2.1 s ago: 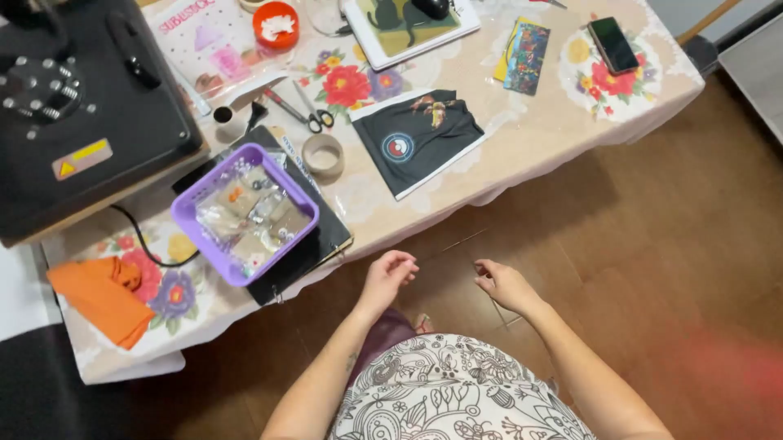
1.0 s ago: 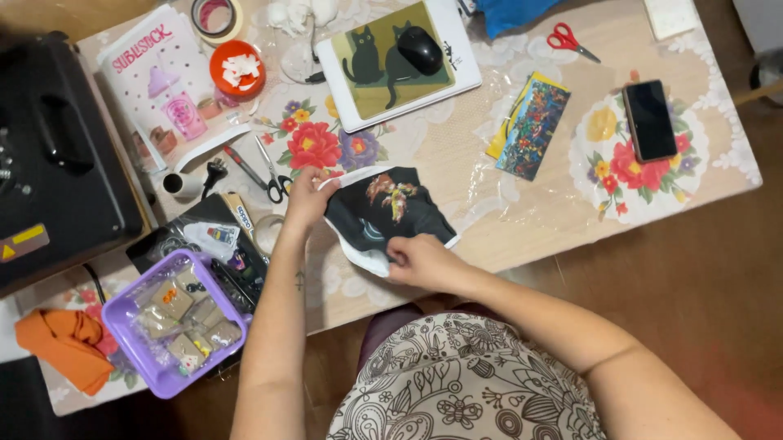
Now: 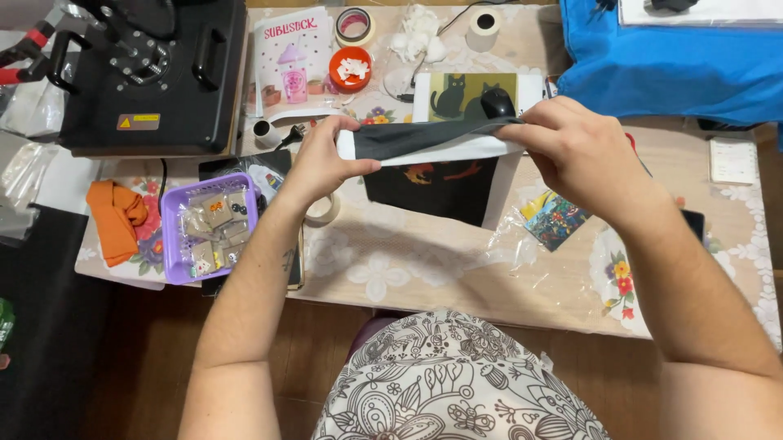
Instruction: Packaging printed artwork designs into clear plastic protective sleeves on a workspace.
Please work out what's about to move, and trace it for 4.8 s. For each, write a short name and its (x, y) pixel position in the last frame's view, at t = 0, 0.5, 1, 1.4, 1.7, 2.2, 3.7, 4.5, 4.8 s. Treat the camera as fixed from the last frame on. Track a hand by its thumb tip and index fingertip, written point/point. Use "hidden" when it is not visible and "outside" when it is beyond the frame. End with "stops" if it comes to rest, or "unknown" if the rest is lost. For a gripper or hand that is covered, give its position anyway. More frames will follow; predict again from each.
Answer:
black printed fabric with white edges: (434, 165) (466, 178) (444, 176) (438, 178) (441, 185) (438, 217) (423, 189) (418, 231) (419, 229)
left hand: (376, 165)/(357, 129) (394, 176)/(385, 170) (349, 168)/(326, 178) (343, 155)/(340, 168) (335, 157)/(361, 151) (339, 161)/(363, 155) (353, 233)/(366, 233) (360, 289)/(370, 286) (406, 266)/(396, 239)
right hand: (536, 133)/(504, 136) (507, 143)/(535, 158) (544, 156)/(561, 153) (534, 148)/(547, 147) (531, 191)/(519, 195) (525, 235)/(522, 251) (495, 235)/(489, 233) (467, 293)/(466, 282) (449, 284)/(452, 251)

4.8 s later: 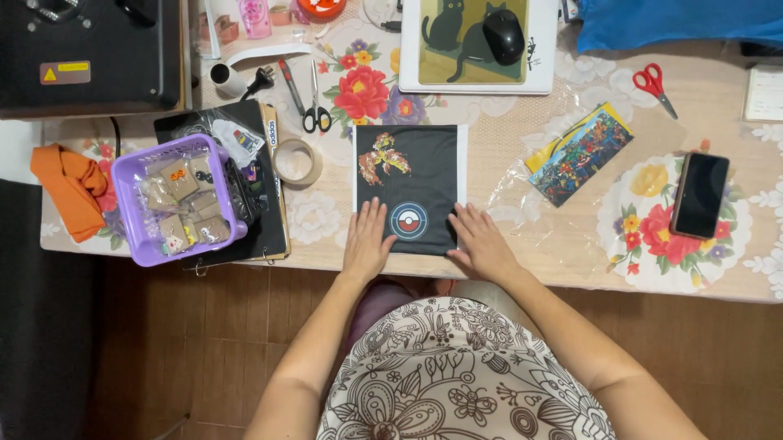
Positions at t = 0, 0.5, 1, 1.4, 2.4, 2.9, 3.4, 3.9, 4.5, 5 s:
black printed fabric with white edges: (410, 189) (410, 189) (410, 189) (410, 194) (390, 188) (411, 193) (406, 196) (403, 196) stops
left hand: (397, 234)/(385, 205) (417, 184)/(413, 149) (432, 136)/(434, 121) (464, 143)/(462, 129) (396, 124)/(399, 126) (440, 117)/(442, 117) (450, 130)/(456, 124) (456, 127)/(459, 113) (462, 175)/(471, 152) (452, 149)/(465, 145)
right hand: (445, 252)/(448, 216) (409, 170)/(419, 140) (456, 187)/(480, 169) (451, 247)/(464, 248) (395, 252)/(390, 241) (448, 248)/(455, 247) (453, 250)/(453, 242) (443, 248)/(442, 239) (442, 237)/(453, 214) (443, 250)/(438, 235)

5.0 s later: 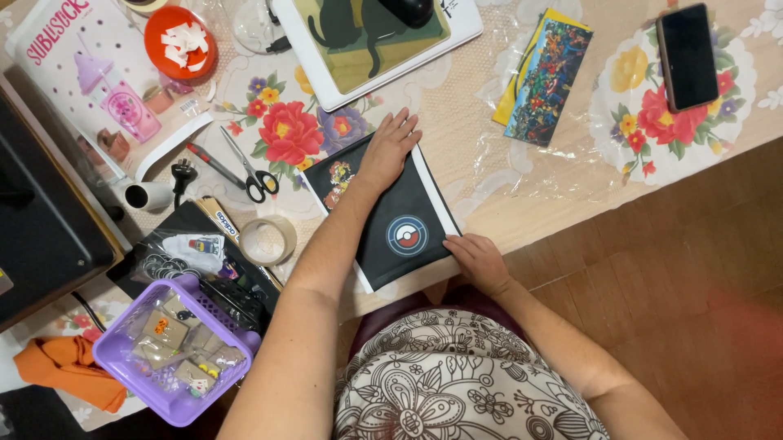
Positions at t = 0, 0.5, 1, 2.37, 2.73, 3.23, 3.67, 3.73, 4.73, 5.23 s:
clear plastic sleeve: (532, 125) (532, 125) (532, 125) (532, 125) (546, 123) (505, 111) (415, 146) (410, 175) (388, 209) (387, 213)
left hand: (411, 144)/(422, 133) (453, 195)/(429, 154) (428, 163)/(409, 129) (485, 211)/(493, 171) (500, 197)/(506, 178) (463, 146)/(467, 138) (325, 190)/(328, 190) (286, 242)/(308, 247) (383, 290)/(384, 286) (379, 300)/(381, 296)
right hand: (454, 252)/(442, 240) (450, 266)/(439, 246) (416, 231)/(420, 193) (513, 216)/(527, 188) (535, 182)/(538, 176) (516, 154)/(510, 142) unknown

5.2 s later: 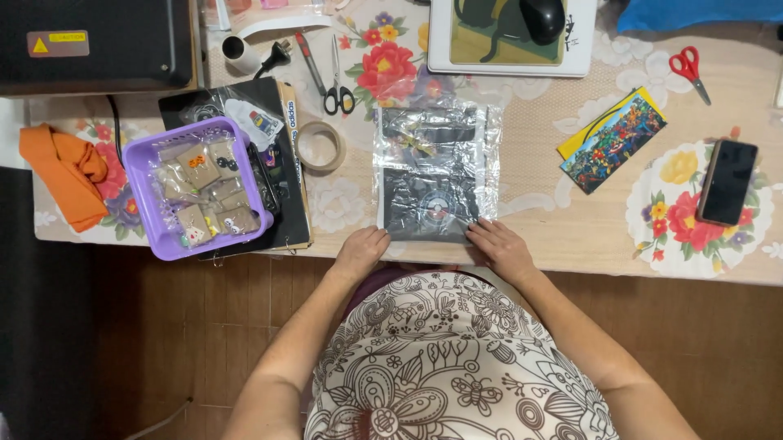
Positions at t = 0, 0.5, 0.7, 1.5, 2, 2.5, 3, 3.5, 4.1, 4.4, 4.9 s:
left hand: (386, 241)/(389, 239) (393, 241)/(396, 236) (392, 242)/(395, 237) (443, 250)/(459, 222) (457, 255)/(471, 220) (463, 249)/(475, 208) (459, 250)/(469, 206) (454, 244)/(462, 202) (414, 214)/(395, 175) (411, 213)/(394, 175) (374, 197)/(364, 188)
right hand: (470, 247)/(466, 233) (486, 240)/(475, 231) (486, 240)/(475, 231) (481, 235)/(480, 225) (518, 232)/(519, 211) (498, 246)/(495, 225) (479, 196)/(477, 171) (520, 128)/(536, 103) (462, 200)/(479, 164) (462, 200)/(480, 164) (518, 182)/(529, 169)

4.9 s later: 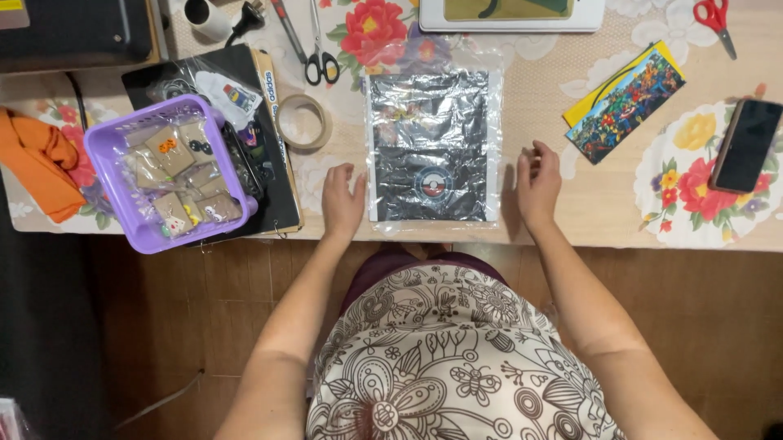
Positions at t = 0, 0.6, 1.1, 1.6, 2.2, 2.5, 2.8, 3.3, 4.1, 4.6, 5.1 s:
black printed fabric with white edges: (433, 147) (433, 147) (433, 147) (433, 147) (433, 147) (433, 147) (433, 147) (433, 147) (433, 144) (465, 145) (476, 146)
clear plastic sleeve: (436, 137) (432, 131) (432, 129) (427, 135) (434, 149) (434, 130) outside (418, 13) stops
left hand: (366, 176)/(355, 166) (371, 206)/(368, 206) (382, 149)/(368, 123) (430, 66)/(432, 30) (457, 60)/(451, 54) (439, 32)/(441, 33) outside (427, 97)/(427, 88) (388, 131)/(378, 135) (466, 90)/(455, 90) (480, 83)/(476, 66)
right hand: (519, 156)/(531, 141) (489, 200)/(493, 203) (485, 117)/(490, 102) (468, 60)/(483, 47) (462, 49)/(467, 43) (480, 17)/(479, 18) outside (501, 71)/(511, 60) (391, 211)/(398, 187) (437, 222)/(439, 210) (498, 148)/(514, 133)

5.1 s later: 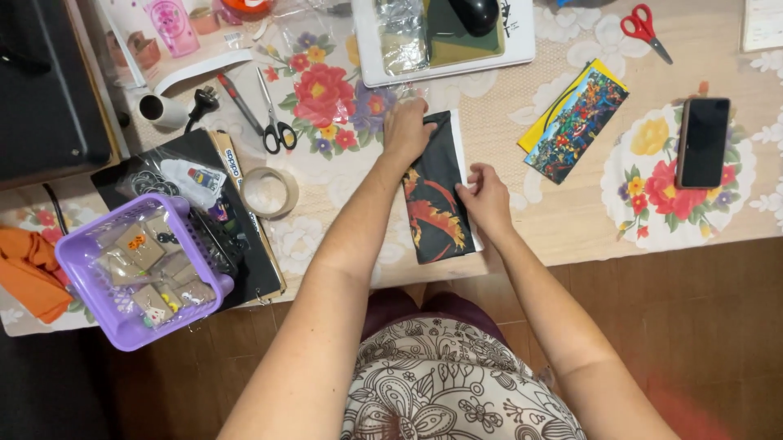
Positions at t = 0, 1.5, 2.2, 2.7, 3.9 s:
black printed fabric with white edges: (439, 188) (434, 195) (431, 200) (422, 179) (410, 162)
clear plastic sleeve: (361, 76) (358, 71) (363, 89) (400, 119) (405, 163)
left hand: (432, 129)/(425, 114) (384, 130)/(386, 135) (401, 161)/(414, 139) (418, 195)/(441, 182) (405, 242)/(409, 231)
right hand: (460, 188)/(473, 170) (429, 158)/(424, 146) (426, 154)/(421, 145) (420, 120)/(427, 101) (423, 90)/(421, 96)

